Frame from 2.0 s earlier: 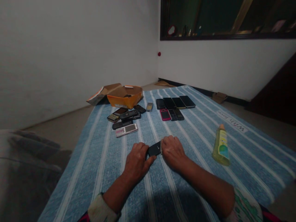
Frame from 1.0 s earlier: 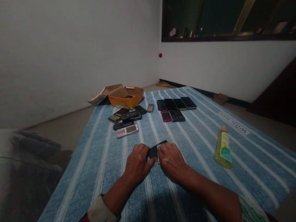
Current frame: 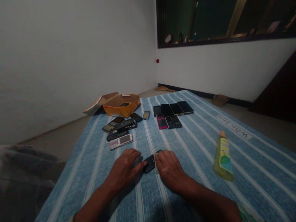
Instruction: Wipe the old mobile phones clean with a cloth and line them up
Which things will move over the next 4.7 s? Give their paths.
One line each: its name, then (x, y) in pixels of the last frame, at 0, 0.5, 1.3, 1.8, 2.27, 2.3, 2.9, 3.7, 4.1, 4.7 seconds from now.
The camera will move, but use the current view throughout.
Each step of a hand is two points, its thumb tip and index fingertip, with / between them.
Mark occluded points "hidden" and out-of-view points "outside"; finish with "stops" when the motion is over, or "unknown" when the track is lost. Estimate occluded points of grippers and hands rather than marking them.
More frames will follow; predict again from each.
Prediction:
dark grey keypad phone: (177, 121) (176, 120) (176, 119) (178, 123) (179, 127) (180, 127) (177, 119) (179, 123) (176, 121) (176, 121)
left hand: (145, 161)/(143, 158) (179, 126)/(181, 127) (184, 128)/(184, 129) (194, 123)/(192, 124) (184, 120)/(179, 120) (185, 122)/(180, 121) (181, 129)/(181, 128) (176, 127)/(179, 125) (145, 153)/(149, 150) (147, 172)/(149, 159)

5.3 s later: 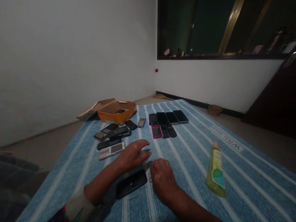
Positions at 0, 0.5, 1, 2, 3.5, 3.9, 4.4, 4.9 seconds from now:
black rounded mobile phone: (132, 184) (132, 184) (132, 184) (144, 171) (141, 174) (142, 174) (144, 173) (148, 169)
small whitish cloth: (151, 173) (150, 175) (150, 178) (152, 170) (146, 175) (147, 172) (151, 170) (154, 166)
left hand: (149, 153)/(151, 145) (176, 138)/(176, 138) unknown
right hand: (155, 170)/(151, 173) (150, 171)/(146, 170) (153, 173)/(150, 174) (154, 171)/(147, 167) (147, 177)/(142, 174) (148, 174)/(143, 171) (149, 170)/(147, 170) (156, 168)/(150, 167)

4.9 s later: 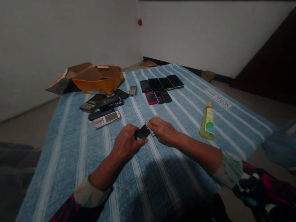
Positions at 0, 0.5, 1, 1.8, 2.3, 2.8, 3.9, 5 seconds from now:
small whitish cloth: (150, 128) (146, 129) (143, 130) (141, 133) (139, 128) (135, 129) (136, 131) (143, 131)
left hand: (146, 140)/(140, 136) (145, 138)/(140, 135) (146, 138)/(140, 136) (147, 139)/(143, 133) (142, 131)/(139, 126) (139, 130)/(136, 128) (136, 130)/(136, 129) (143, 142)/(140, 140)
right hand: (152, 130)/(146, 129) (146, 140)/(143, 139) (147, 138)/(142, 140) (146, 136)/(141, 140) (147, 129)/(137, 131) (143, 129)/(132, 130) (143, 135)/(134, 137) (149, 135)/(143, 134)

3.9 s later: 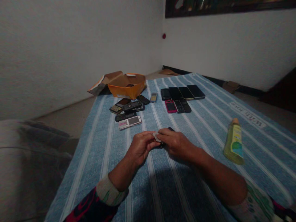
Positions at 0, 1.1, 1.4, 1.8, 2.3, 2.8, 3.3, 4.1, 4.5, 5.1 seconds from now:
small whitish cloth: (157, 137) (162, 136) (159, 140) (158, 141) (161, 137) (165, 135) (164, 136) (164, 137) (164, 138) (169, 133)
left hand: (158, 136)/(157, 135) (161, 148)/(158, 145) stops
right hand: (163, 142)/(154, 142) (167, 142)/(161, 140) (165, 144)/(160, 143) (166, 145)/(160, 144) (167, 143)/(162, 143) (170, 141)/(164, 140) (169, 142)/(163, 141) (170, 144)/(164, 143) (171, 144)/(165, 144) (173, 137)/(168, 136)

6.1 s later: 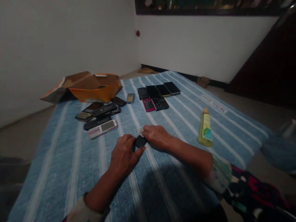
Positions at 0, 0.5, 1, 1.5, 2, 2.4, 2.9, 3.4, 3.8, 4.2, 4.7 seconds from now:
black rounded mobile phone: (141, 140) (143, 139) (147, 135) (146, 136) (146, 136) stops
small whitish cloth: (142, 132) (145, 132) (139, 143) (142, 143) (146, 138) (145, 137) (145, 135) (147, 133) (154, 126) (140, 137) (140, 136)
right hand: (146, 135)/(145, 136) (148, 136)/(146, 136) (146, 146)/(141, 146) (147, 146)/(147, 147) (149, 143)/(149, 143) (149, 141)/(149, 141) (150, 141)/(147, 140) (152, 138)/(148, 138) (159, 128)/(150, 126) (147, 143)/(140, 141) (146, 145)/(141, 142)

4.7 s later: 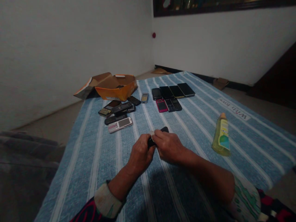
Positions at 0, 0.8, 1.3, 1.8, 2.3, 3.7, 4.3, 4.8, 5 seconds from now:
black rounded mobile phone: (157, 136) (156, 138) (157, 137) (154, 137) hidden (145, 141) (146, 140) (144, 139) (143, 136)
small whitish cloth: (152, 134) (163, 129) (169, 128) (163, 128) (140, 141) (149, 133) (151, 133) (154, 140) (152, 135)
left hand: (152, 145)/(153, 140) (152, 145)/(152, 141) (152, 146)/(152, 140) (152, 145)/(154, 136) (146, 145)/(147, 148) (148, 143)/(148, 146) (149, 142)/(149, 144) (147, 141)/(147, 146) (149, 139)/(150, 140)
right hand: (158, 143)/(153, 140) (167, 132)/(162, 130) (170, 132)/(165, 132) (167, 132)/(157, 129) (148, 146)/(139, 145) (154, 139)/(145, 137) (157, 138)/(145, 135) (154, 141)/(150, 144) (156, 139)/(145, 135)

